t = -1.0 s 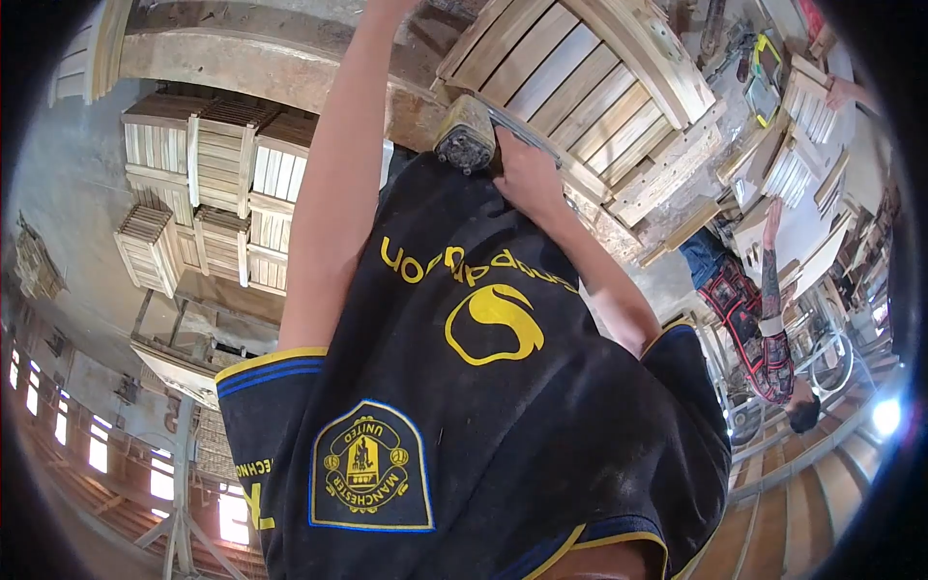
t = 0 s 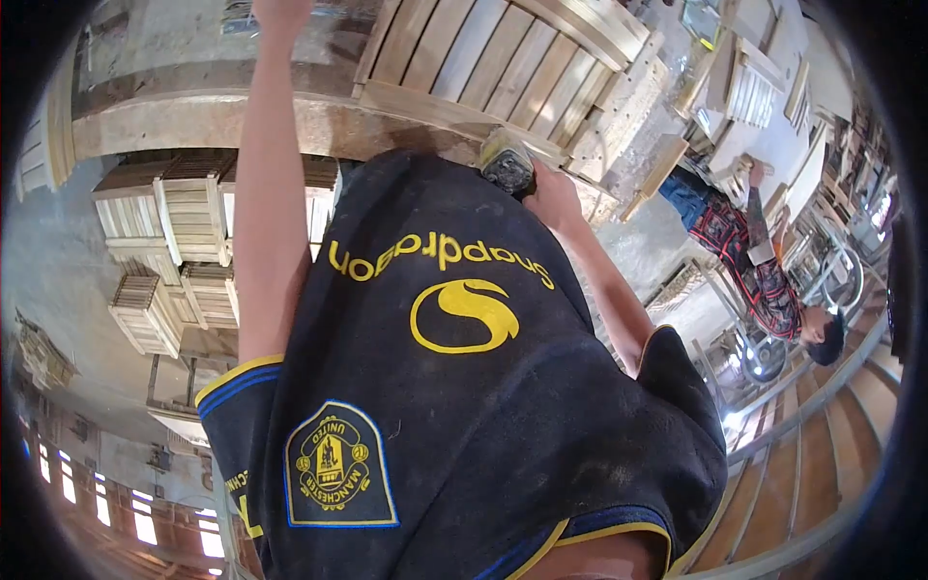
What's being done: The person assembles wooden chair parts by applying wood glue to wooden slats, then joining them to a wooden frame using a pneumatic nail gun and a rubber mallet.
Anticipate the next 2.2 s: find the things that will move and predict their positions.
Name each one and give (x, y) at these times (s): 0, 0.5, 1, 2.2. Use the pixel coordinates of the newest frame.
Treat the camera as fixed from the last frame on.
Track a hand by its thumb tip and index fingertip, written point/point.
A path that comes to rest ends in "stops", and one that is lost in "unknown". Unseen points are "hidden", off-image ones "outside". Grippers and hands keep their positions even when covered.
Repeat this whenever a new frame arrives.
yellow and gray pneumatic nail gun: (508, 161) (532, 170) (574, 177) (561, 49)
right hand: (532, 195)/(529, 159) (546, 198)/(550, 172) (572, 204)/(581, 191) (568, 51)/(558, 63)

